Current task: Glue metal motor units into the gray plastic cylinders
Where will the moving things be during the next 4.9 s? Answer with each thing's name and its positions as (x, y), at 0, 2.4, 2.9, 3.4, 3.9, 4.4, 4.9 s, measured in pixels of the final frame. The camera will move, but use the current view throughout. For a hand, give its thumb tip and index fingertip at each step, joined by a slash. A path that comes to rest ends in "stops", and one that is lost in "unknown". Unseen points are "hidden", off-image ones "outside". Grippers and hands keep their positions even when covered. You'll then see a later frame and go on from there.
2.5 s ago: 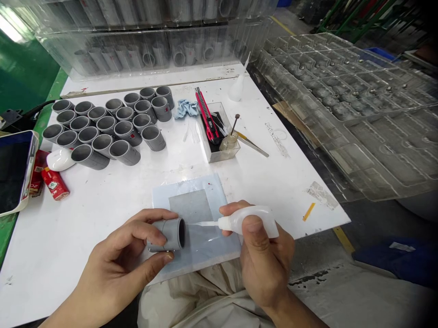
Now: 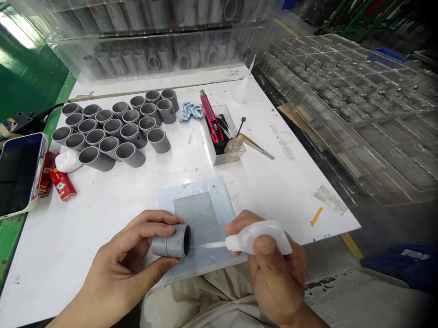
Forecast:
gray plastic cylinder: (171, 241) hidden hidden (170, 230) (171, 230) (172, 234) (172, 235)
white glue bottle: (260, 239) (254, 123) stops
round metal motor unit: hidden (307, 145) (259, 191) (257, 190) (221, 221) (197, 232) (197, 233)
right hand: (260, 233)/(232, 234) (316, 141)/(318, 133) (268, 192)/(269, 185) (264, 194)/(260, 183) (232, 229)/(224, 214) (204, 240)/(200, 227) (206, 240)/(199, 227)

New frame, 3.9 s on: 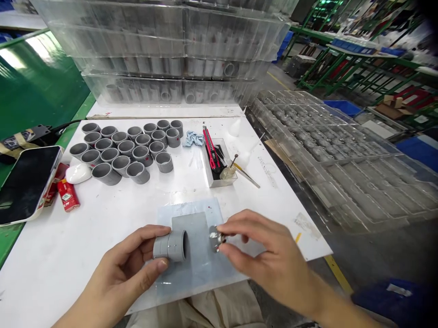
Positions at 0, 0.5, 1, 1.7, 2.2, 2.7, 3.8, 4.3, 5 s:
gray plastic cylinder: (170, 246) (171, 250) (172, 250) (171, 253) (171, 252) (167, 251) (168, 243) (166, 238) (164, 238)
round metal motor unit: (216, 239) (195, 248) (195, 249) (192, 252) (190, 251) (186, 241) (168, 241) (166, 237) (165, 238)
thin metal rod with dark knob: (233, 162) (233, 162) (233, 162) (233, 162) (233, 162) (233, 162) (233, 160) (268, 148) (166, 228)
left hand: (167, 252)/(170, 231) (167, 257)/(168, 238) (166, 260)/(169, 239) (167, 261)/(169, 241) (167, 260)/(168, 238) (162, 249)/(170, 239) (167, 247)/(169, 226) (164, 245)/(165, 221) (162, 246)/(166, 219)
right hand: (225, 246)/(219, 232) (200, 256)/(198, 243) (202, 256)/(197, 244) (199, 260)/(193, 247) (196, 256)/(197, 248) (202, 260)/(187, 234) (235, 161)/(233, 160) (287, 146)/(289, 134) (170, 229)/(160, 226)

